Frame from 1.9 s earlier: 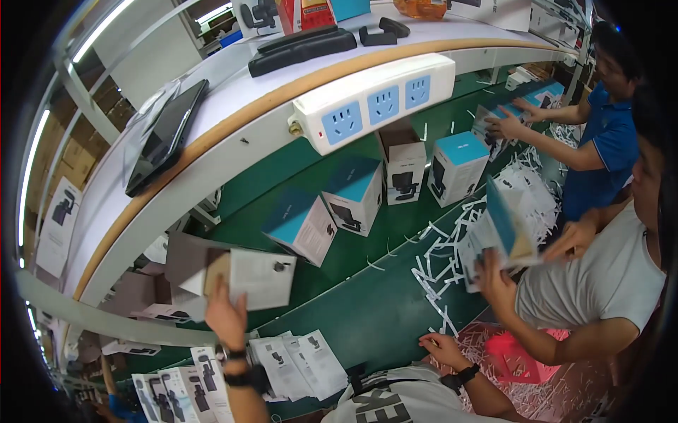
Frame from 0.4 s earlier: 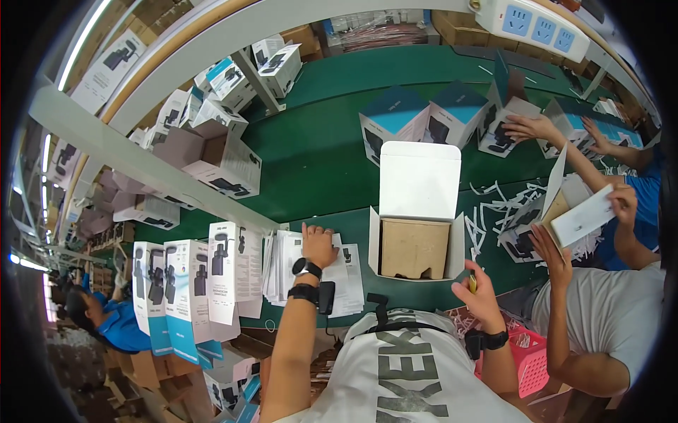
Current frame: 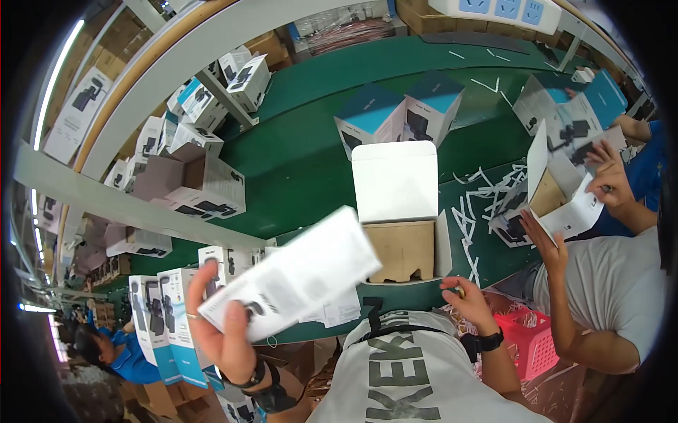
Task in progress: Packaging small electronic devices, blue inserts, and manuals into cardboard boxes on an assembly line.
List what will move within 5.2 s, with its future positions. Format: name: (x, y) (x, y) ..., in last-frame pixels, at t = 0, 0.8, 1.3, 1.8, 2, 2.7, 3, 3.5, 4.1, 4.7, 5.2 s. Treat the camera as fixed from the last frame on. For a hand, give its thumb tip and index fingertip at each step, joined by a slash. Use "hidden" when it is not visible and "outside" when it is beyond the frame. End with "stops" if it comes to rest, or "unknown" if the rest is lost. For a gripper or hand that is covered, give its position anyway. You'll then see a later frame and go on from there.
white product box with blue lid: (402, 243) (402, 243) (392, 232) (398, 232) (399, 232) (402, 233) (401, 233) (403, 221) (395, 218) (404, 246) (391, 269)
small yellow utility knife: (467, 276) (471, 274) (445, 245) (453, 234) (453, 234) (479, 272) (465, 264) (437, 248) (400, 227) (391, 243) (380, 260)
left hand: (230, 285)/(216, 261) (360, 264)/(339, 236) (418, 284)/(422, 243) (419, 283)/(423, 244) unknown
right hand: (445, 295)/(445, 283) (453, 274)/(453, 263) (433, 246)/(439, 227) (447, 232)/(448, 225) (447, 234)/(449, 227) (466, 276)/(469, 264) (470, 270)/(468, 263) (384, 232)/(383, 226) (401, 233)/(400, 224) (470, 218)/(458, 206) (381, 271)/(372, 259)

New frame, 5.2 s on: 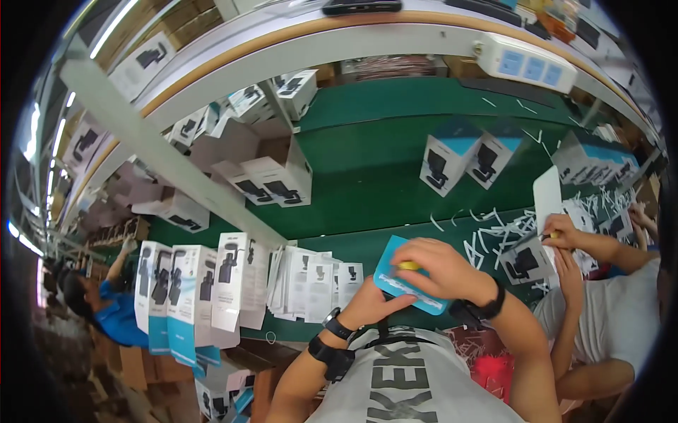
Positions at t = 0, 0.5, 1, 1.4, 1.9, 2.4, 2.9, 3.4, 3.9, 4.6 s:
white product box with blue lid: (413, 277) (422, 278) (422, 275) (429, 278) (443, 278) (440, 271) (447, 280) (444, 165) (454, 165) (454, 165)
white product box with blue lid: (246, 182) (246, 182) (246, 182) (246, 182) (246, 182) (246, 182) (246, 182) (246, 182) (266, 166) (299, 202)
small yellow utility knife: (408, 265) (411, 266) (412, 274) (442, 297) (471, 318) hidden hidden hidden hidden hidden
left hand: (415, 299)/(414, 279) (416, 302)/(417, 280) (417, 303)/(416, 274) (404, 309)/(404, 269) (408, 313)/(418, 286) (443, 313)/(456, 275) (430, 310)/(445, 264) (454, 199)/(444, 166) (246, 141)/(237, 134) (316, 237)/(321, 229)
right hand: (406, 275)/(402, 263) (400, 278)/(395, 271) (410, 291)/(407, 280) (476, 316)/(480, 287) (456, 312)/(464, 295) (453, 311)/(456, 298) (472, 307)/(472, 302) (488, 299)/(486, 292) (466, 333)/(462, 330) (452, 305)/(449, 302)

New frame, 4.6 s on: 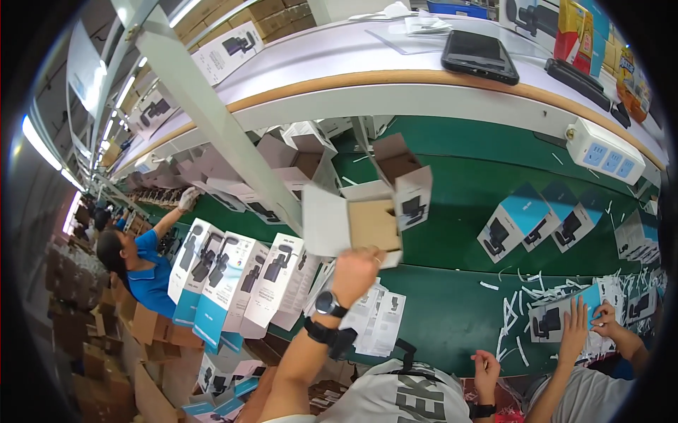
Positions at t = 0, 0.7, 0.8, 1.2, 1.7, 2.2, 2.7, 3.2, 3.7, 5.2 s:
white product box with blue lid: (366, 224) (479, 304) (476, 308) (463, 316) (459, 315) (459, 315) (459, 315) (457, 308) (451, 306) (445, 303)
white folded manual: hidden (361, 310) (360, 309) (374, 300) (385, 330) (424, 312) hidden hidden hidden hidden
small yellow utility knife: hidden hidden hidden hidden (473, 377) (471, 380) (503, 359) (487, 336) (493, 325) hidden
left hand: (375, 264)/(381, 257) (391, 323)/(379, 306) (389, 323)/(378, 305) (379, 313)/(371, 304) (382, 337)/(333, 288) (425, 320)/(422, 298) (423, 335)/(432, 294) (444, 354)/(464, 323) (441, 351)/(465, 323) (437, 346)/(457, 322)
right hand: (480, 356)/(478, 352) (493, 336)/(501, 324) (490, 337)/(499, 325) (480, 341)/(491, 325) (446, 389)/(458, 346) (456, 388)/(458, 374) (491, 357)/(496, 350) (477, 335)/(484, 329) (486, 323)/(491, 315) (486, 363)/(490, 350)

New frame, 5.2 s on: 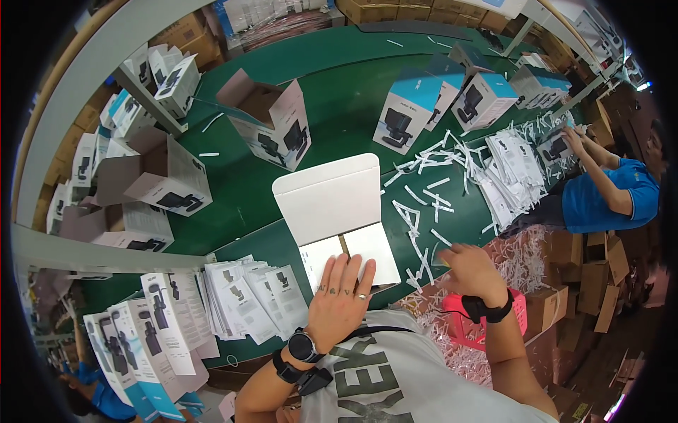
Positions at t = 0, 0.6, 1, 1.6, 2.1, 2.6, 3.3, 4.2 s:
white product box with blue lid: (342, 249) (323, 255) (314, 257) (303, 261) (281, 282) (252, 331) (246, 337) (261, 308)
small yellow utility knife: hidden (309, 262) (305, 274) (283, 274) (384, 235) (280, 310) (291, 330) (342, 322)
left hand: (367, 297)/(371, 262) (347, 313)/(354, 287) (336, 315)/(345, 291) (317, 318)/(329, 293) (319, 330)/(320, 294) (297, 326)/(294, 304) (293, 335)/(285, 305) (279, 317)/(263, 296)
right hand: (435, 283)/(430, 268) (305, 267)/(302, 260) (301, 281)/(298, 271) (285, 277)/(276, 260) (369, 235)/(360, 214) (279, 317)/(267, 306) (282, 349)/(275, 332) (330, 314)/(319, 303)

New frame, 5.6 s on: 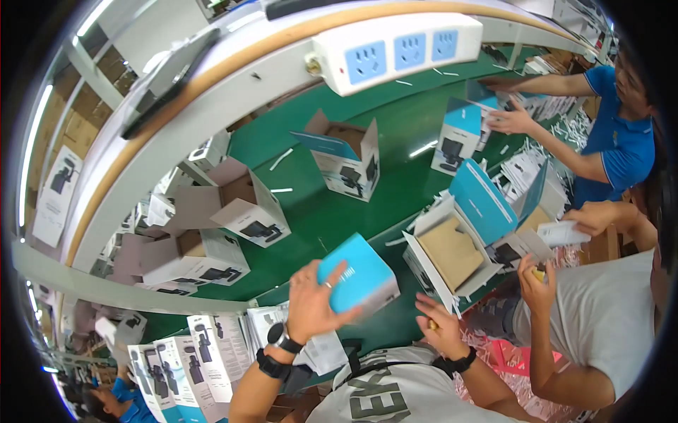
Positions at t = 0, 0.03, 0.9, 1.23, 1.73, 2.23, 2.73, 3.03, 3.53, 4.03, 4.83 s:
white product box with blue lid: (358, 278) (345, 268) (273, 220) stops
white product box with blue lid: (201, 259) (201, 259) (199, 264) (249, 267) (368, 274) (363, 297) (352, 305) (352, 305) (352, 305) (342, 301) (357, 301)
white folded manual: hidden hidden hidden hidden (278, 343) (286, 334) (294, 385) (316, 396) (313, 325) hidden hidden
small yellow utility knife: (433, 325) (435, 323) (407, 323) (396, 323) (387, 341) (375, 362) (360, 387) (368, 380) (440, 332) (390, 314) (414, 291)
left hand: (358, 308)/(342, 261) (349, 291)/(327, 248) (194, 262)/(190, 256) (264, 294)/(265, 284) (294, 331)/(282, 327) (291, 335)/(288, 336) (268, 407)/(239, 371) (289, 406)/(278, 349) (328, 335)/(307, 304) (370, 341)/(361, 307) (371, 343)/(373, 312)
right hand: (419, 319)/(418, 310) (421, 319)/(419, 312) (421, 336)/(418, 333) (382, 328)/(378, 317) (401, 284)/(407, 264) (399, 329)/(404, 301) (346, 408)/(321, 363) (357, 398)/(335, 377) (426, 343)/(422, 321) (382, 315)/(386, 293) (405, 291)/(408, 286)

